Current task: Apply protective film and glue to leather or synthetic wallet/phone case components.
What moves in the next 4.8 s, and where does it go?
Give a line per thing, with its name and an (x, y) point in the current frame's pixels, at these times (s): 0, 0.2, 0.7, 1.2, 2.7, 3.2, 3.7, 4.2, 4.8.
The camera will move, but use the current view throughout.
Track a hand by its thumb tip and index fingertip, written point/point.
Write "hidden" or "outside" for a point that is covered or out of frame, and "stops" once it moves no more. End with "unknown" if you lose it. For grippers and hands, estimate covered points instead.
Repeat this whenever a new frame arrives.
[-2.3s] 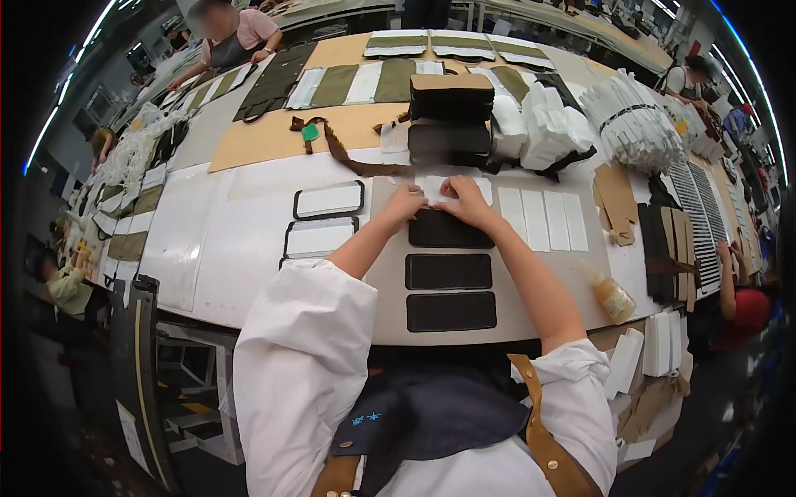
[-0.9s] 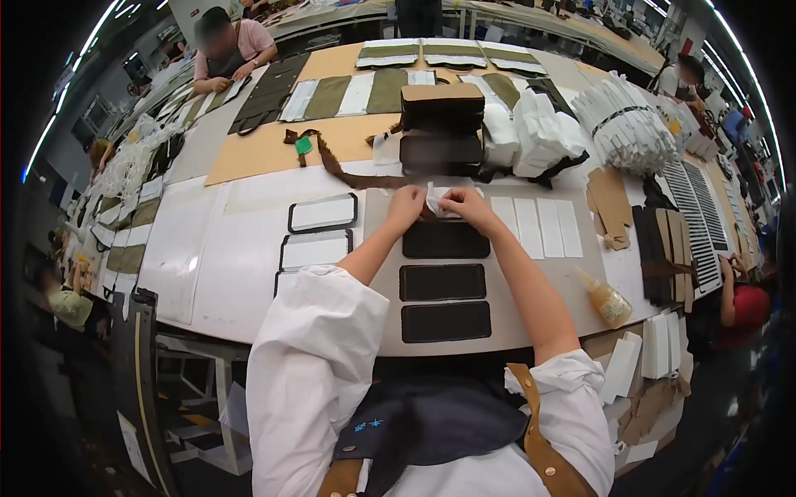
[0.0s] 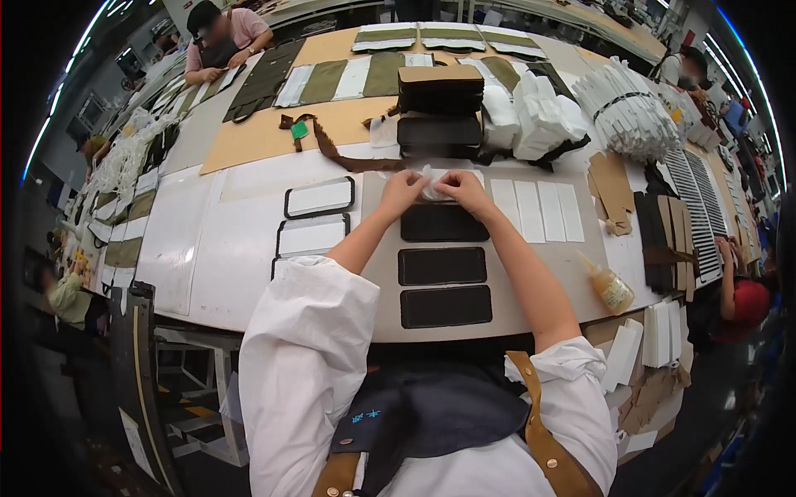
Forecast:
thin white rounded lining sheet: (438, 184) (440, 185) (440, 184) (550, 150) (449, 307) stops
left hand: (428, 178)/(422, 180) (429, 171)/(419, 173) (431, 183)/(422, 183) (429, 168)/(418, 155) (417, 319)/(400, 316) (415, 321)/(399, 317) (417, 321)/(401, 316) (412, 311)/(400, 309) (407, 306)/(396, 287)
right hand: (433, 187)/(437, 188) (436, 187)/(445, 189) (438, 181)/(444, 187) (565, 154)/(559, 158) (473, 318)/(487, 305) (472, 318)/(489, 307) (472, 318)/(489, 308) (482, 306)/(492, 304) (488, 304)/(501, 289)

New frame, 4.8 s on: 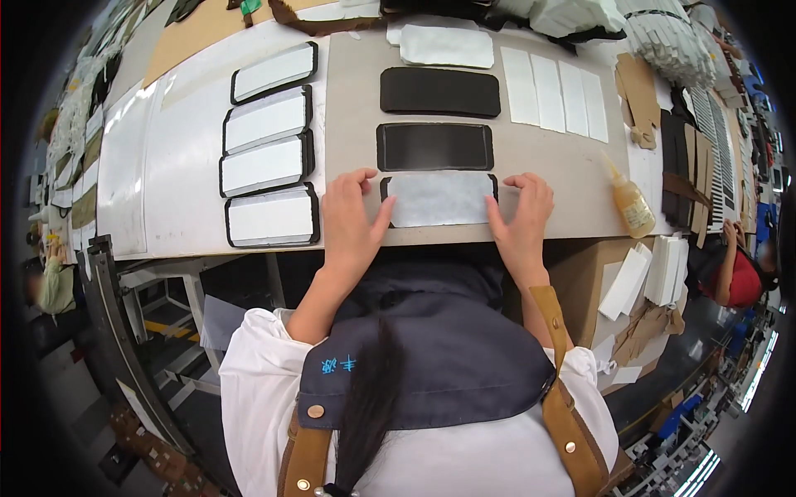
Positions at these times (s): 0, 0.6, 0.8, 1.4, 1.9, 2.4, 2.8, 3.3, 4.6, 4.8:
thin white rounded lining sheet: (446, 46) (446, 46) (446, 46) (440, 48) (567, 43) (469, 103) (461, 127) (441, 141) stops
left hand: (388, 199)/(373, 175) (419, 254)/(401, 185) (408, 222)/(372, 161) (413, 162)/(399, 111) (446, 80)/(441, 45) (456, 93)/(466, 106) (429, 111)/(446, 114) (400, 158)/(380, 158) unknown
right hand: (491, 198)/(509, 182) (459, 238)/(500, 173) (474, 167)/(508, 111) (422, 48)/(431, 51) (594, 30)/(588, 32) (517, 136)/(524, 125) (497, 154)/(480, 143) (469, 160)/(486, 149) (469, 161)/(487, 152) (478, 158)/(492, 155)

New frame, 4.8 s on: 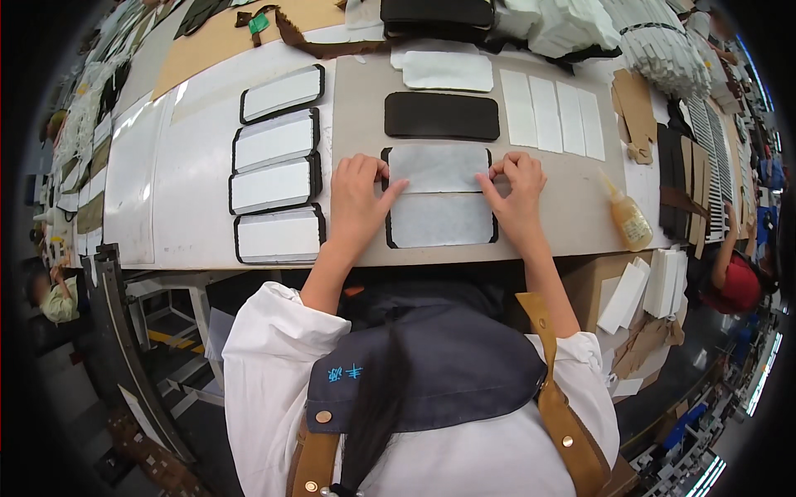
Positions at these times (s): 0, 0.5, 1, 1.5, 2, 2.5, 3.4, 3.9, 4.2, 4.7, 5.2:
white rectangular stiffener strip: (519, 108) (519, 108) (519, 108) (519, 108) (519, 108) (519, 102) (487, 169) (439, 188) (443, 218) (435, 221) (436, 222)
left hand: (402, 183)/(384, 177) (396, 178)/(383, 174) (436, 201)/(434, 159) (447, 220)/(437, 163) (437, 214)/(416, 157) (491, 219)/(482, 157) (440, 160)/(434, 132) (418, 178)/(414, 170) (379, 216)/(378, 201) (384, 227)/(381, 213) (384, 227)/(381, 213)
right hand: (479, 179)/(492, 176) (481, 180)/(494, 180) (482, 181)/(495, 179) (448, 209)/(455, 155) (534, 145)/(530, 123) (536, 134)/(530, 123) (540, 172)/(539, 155) (467, 205)/(474, 155) (470, 232)/(472, 192) (461, 239)/(460, 199) (461, 237)/(458, 198)

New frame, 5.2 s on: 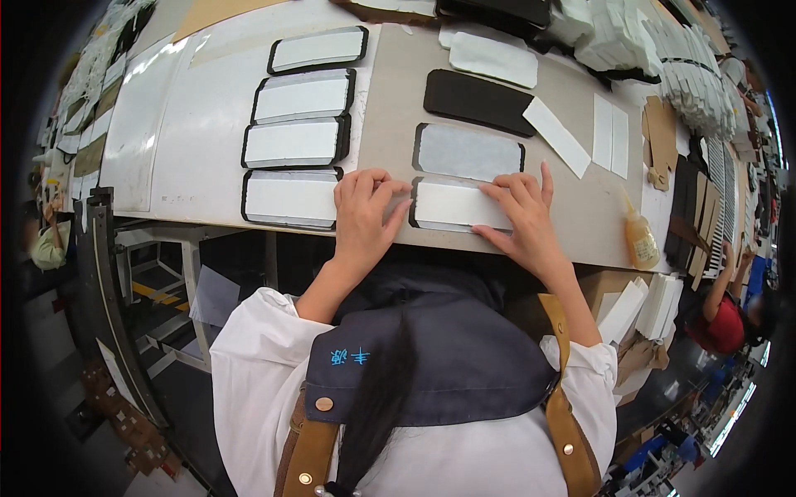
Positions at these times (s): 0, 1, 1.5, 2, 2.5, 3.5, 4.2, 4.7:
white rectangular stiffener strip: (556, 137) (556, 137) (556, 137) (556, 137) (556, 137) (482, 175) (481, 144) (467, 150)
left hand: (404, 204)/(404, 188) (414, 214)/(417, 192) (408, 214)/(412, 192) (411, 213)/(413, 184) (439, 261)/(439, 195) (454, 176)/(445, 153) (405, 155)/(401, 131) (409, 167)/(411, 145)
right hand: (480, 226)/(486, 187) (480, 229)/(486, 190) (504, 207)/(505, 192) (505, 213)/(510, 188) (486, 248)/(497, 196) (496, 185)/(502, 150) (494, 163)/(501, 125) (477, 170)/(482, 133)

